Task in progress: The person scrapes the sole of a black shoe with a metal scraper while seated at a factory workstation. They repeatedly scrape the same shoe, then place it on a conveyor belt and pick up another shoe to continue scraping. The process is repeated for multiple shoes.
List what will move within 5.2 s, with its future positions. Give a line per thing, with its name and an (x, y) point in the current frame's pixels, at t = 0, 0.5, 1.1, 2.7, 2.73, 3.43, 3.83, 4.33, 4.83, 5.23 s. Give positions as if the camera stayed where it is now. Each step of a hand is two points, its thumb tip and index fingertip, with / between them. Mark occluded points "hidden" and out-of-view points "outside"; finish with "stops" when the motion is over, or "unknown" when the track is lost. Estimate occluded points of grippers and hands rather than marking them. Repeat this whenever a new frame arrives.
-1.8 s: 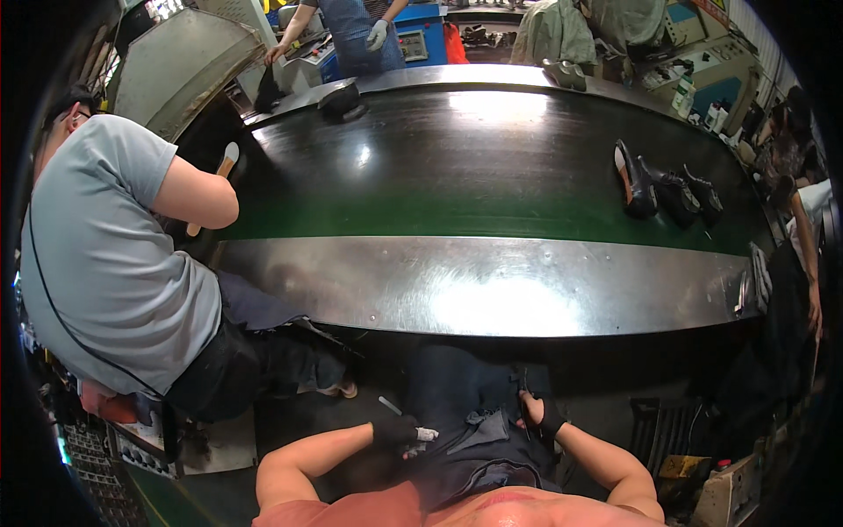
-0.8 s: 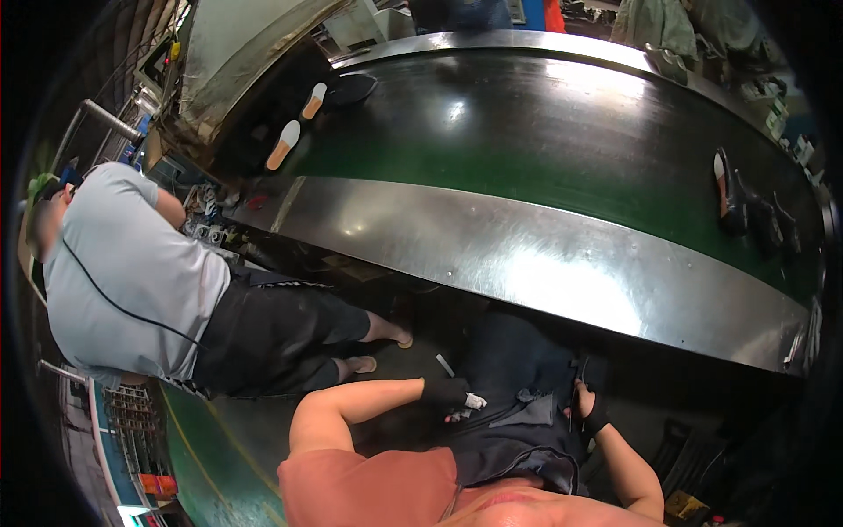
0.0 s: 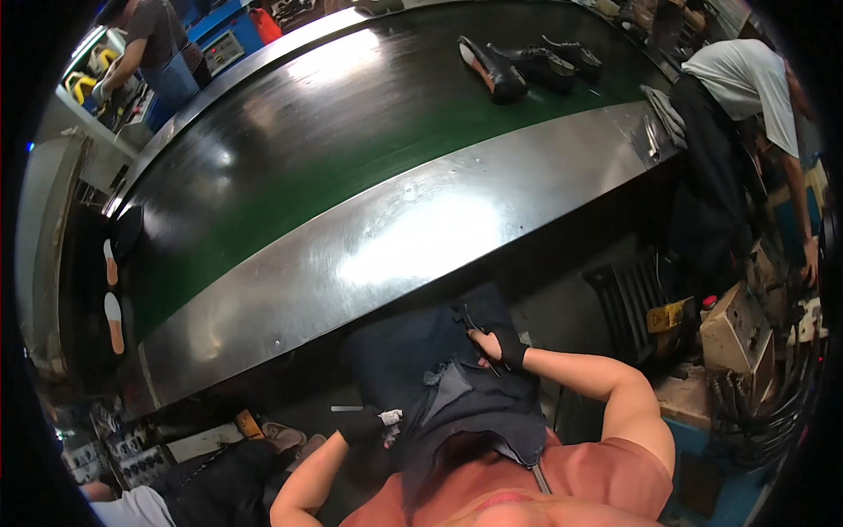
right hand: (470, 332)/(475, 354) (467, 327)/(472, 352) (466, 319)/(476, 341) (471, 315)/(475, 338) (472, 314)/(475, 338) (476, 305)/(476, 340) (478, 302)/(478, 342) (477, 303)/(478, 341) (470, 314)/(476, 338) (471, 315)/(477, 338)

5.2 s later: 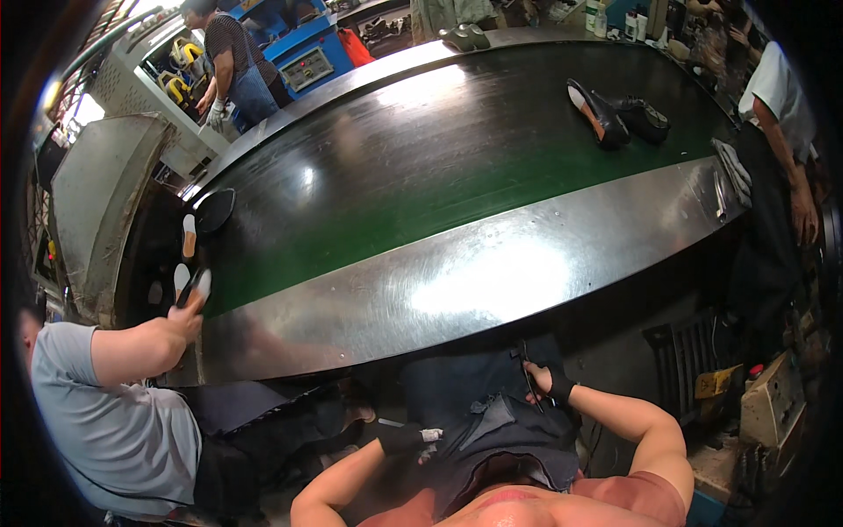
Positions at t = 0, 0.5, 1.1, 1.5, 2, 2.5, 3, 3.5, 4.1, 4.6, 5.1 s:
metal lasting pliers (scraper tool): (527, 369) (527, 369) (528, 369) (530, 369) (518, 374) (515, 376) (513, 378) (550, 409) (484, 394) (497, 424) (469, 451)
black shoe with tan and white sole: (196, 292) (196, 292) (196, 292) (196, 292) (281, 217) (281, 211) (322, 213) (445, 414) (466, 419) (469, 409) (467, 423)
left hand: (439, 434)/(432, 450) (439, 432)/(433, 450) (439, 434)/(431, 451) (463, 413)/(464, 413) (329, 203)/(319, 195) (294, 240)/(271, 222) (323, 249)/(344, 248) (469, 454)/(476, 441) (464, 428)/(452, 396) (427, 375)/(471, 362) (437, 426)/(451, 401)
right hand: (525, 363)/(527, 386) (525, 362)/(525, 385) (526, 363)/(525, 384) (527, 364)/(526, 384) (518, 368)/(519, 387) (513, 366)/(515, 391) (513, 373)/(511, 395) (533, 432)/(526, 430) (484, 418)/(491, 416) (508, 442)/(501, 451) (475, 461)/(466, 452)

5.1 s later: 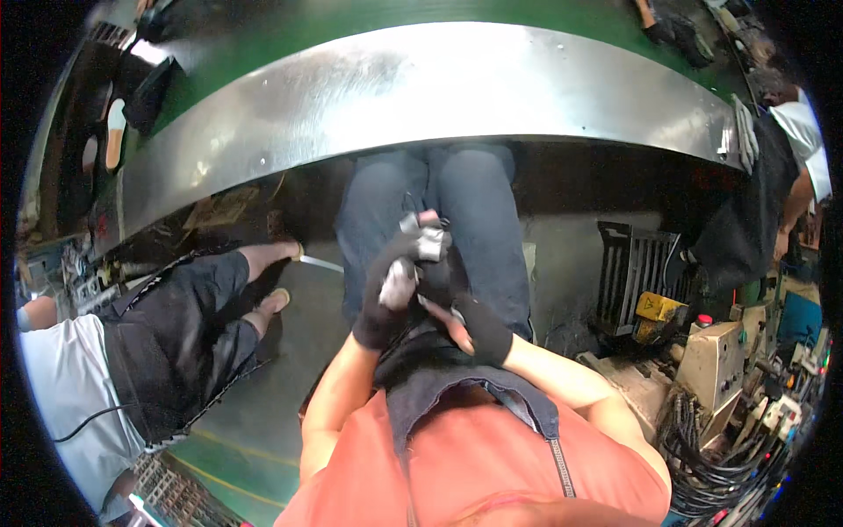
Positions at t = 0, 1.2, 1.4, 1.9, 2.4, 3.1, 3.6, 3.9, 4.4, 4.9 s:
metal lasting pliers (scraper tool): (435, 308) (457, 254) (468, 236) (470, 254) (466, 242) (481, 269) (437, 335) (483, 312) (500, 285) (491, 285)
black shoe with tan and white sole: (429, 270) (431, 256) (446, 253) (449, 255) (443, 248) (450, 250) (450, 247) (451, 257) (447, 245) (466, 238)
left hand: (413, 273)/(430, 239) (410, 235)/(423, 225) (443, 237)/(422, 219) (426, 281)/(419, 250) (435, 266)/(418, 231) (438, 279)/(441, 269) (455, 291)/(450, 267) (445, 320)/(425, 279) (439, 278)/(424, 247) (444, 256)/(428, 228)
right hand: (442, 321)/(430, 308) (468, 290)/(473, 295) (481, 233)/(469, 263) (493, 266)/(518, 262) (479, 249)/(501, 241) (494, 285)/(506, 290) (461, 350)/(477, 331) (507, 326)/(519, 319) (516, 304)/(516, 310) (507, 287)/(520, 288)

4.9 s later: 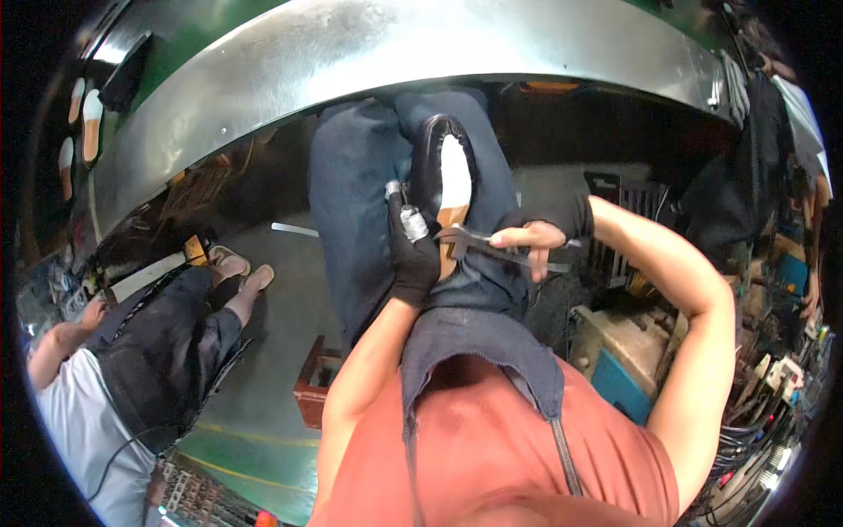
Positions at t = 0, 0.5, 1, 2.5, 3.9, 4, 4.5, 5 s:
metal lasting pliers (scraper tool): (477, 242) (456, 243) (484, 219) (464, 225) (446, 177) (444, 176) (445, 194) (469, 182)
black shoe with tan and white sole: (445, 195) (425, 194) (437, 196) (446, 199) outside stops
black shoe with tan and white sole: hidden hidden hidden (201, 12) outside outside outside (335, 208)
left hand: (423, 216)/(403, 189) (405, 213)/(398, 191) (421, 209)/(418, 187) (433, 219)/(421, 185) outside/(189, 1) outside/(219, 5) outside (363, 234)/(363, 201)
right hand: (494, 243)/(509, 243) (477, 257)/(488, 253) (504, 238)/(513, 230) (501, 244)/(515, 235) (455, 180)/(464, 215) (454, 179)/(462, 215) (454, 197)/(456, 224) (475, 212)/(469, 222)

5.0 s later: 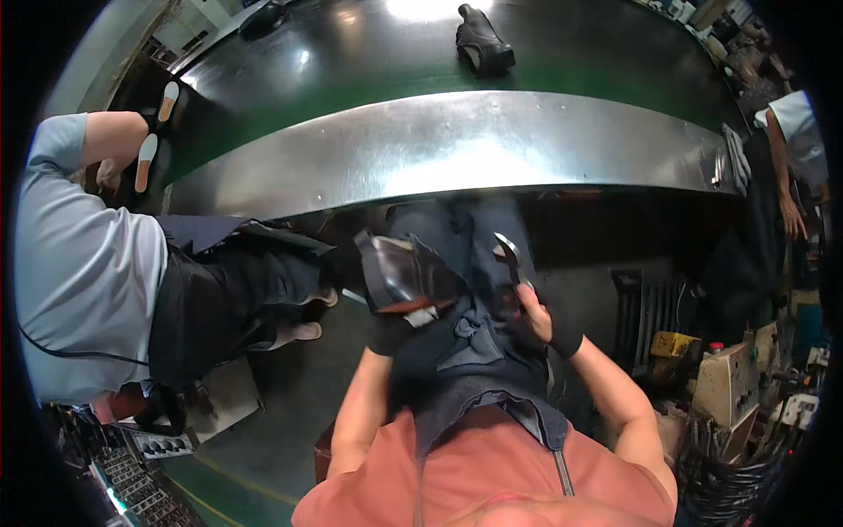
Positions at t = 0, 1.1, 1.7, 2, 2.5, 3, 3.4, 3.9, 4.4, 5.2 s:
metal lasting pliers (scraper tool): (514, 267) (470, 279) (477, 280) (481, 281) (486, 282) (478, 280) (499, 264) (496, 329) (491, 320) (474, 371)
black shoe with tan and white sole: (410, 274) (463, 271) (477, 336) (479, 341) (462, 284) (469, 285) (460, 287) (468, 293) (468, 290) (474, 292)
left hand: (426, 301)/(429, 275) (433, 229)/(464, 235) (450, 343)/(430, 286) (449, 305)/(465, 287) (457, 292)/(439, 268) (476, 311)/(443, 279) (457, 267)/(436, 250) (473, 348)/(445, 317) (461, 319)/(461, 312) (491, 344)/(459, 308)
right hand: (516, 290)/(511, 300) (478, 298)/(477, 324) (498, 391)/(481, 367) (491, 384)/(474, 364) (494, 298)/(493, 325) (496, 292)/(519, 290) (512, 277)/(540, 278) (502, 336)/(511, 340) (508, 333)/(522, 327) (497, 373)/(508, 359)

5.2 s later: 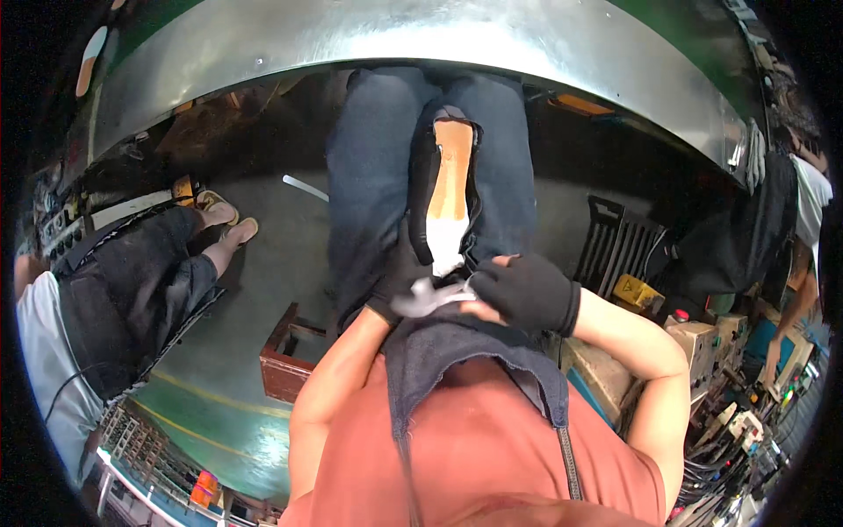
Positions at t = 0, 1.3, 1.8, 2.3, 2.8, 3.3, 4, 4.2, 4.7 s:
metal lasting pliers (scraper tool): (440, 295) (496, 222) (477, 237) (513, 217) (462, 273) (494, 283) (497, 224) (489, 219) (522, 242)
black shoe with tan and white sole: (448, 191) (478, 176) (462, 175) (490, 184) (465, 202) (473, 206) (467, 205) (465, 204) outside
left hand: (461, 259)/(425, 208) (452, 204)/(428, 158) (441, 185)/(431, 148) (478, 202)/(455, 162) (427, 197)/(437, 176) (469, 203)/(441, 169) (475, 247)/(452, 182) (471, 251)/(433, 180) outside
right hand: (468, 302)/(484, 285) (518, 243)/(526, 259) (500, 253)/(505, 251) (533, 240)/(543, 229) (480, 313)/(497, 284) (517, 317)/(527, 303) (504, 261)/(521, 256) (510, 256)/(519, 251) (523, 264)/(508, 282)

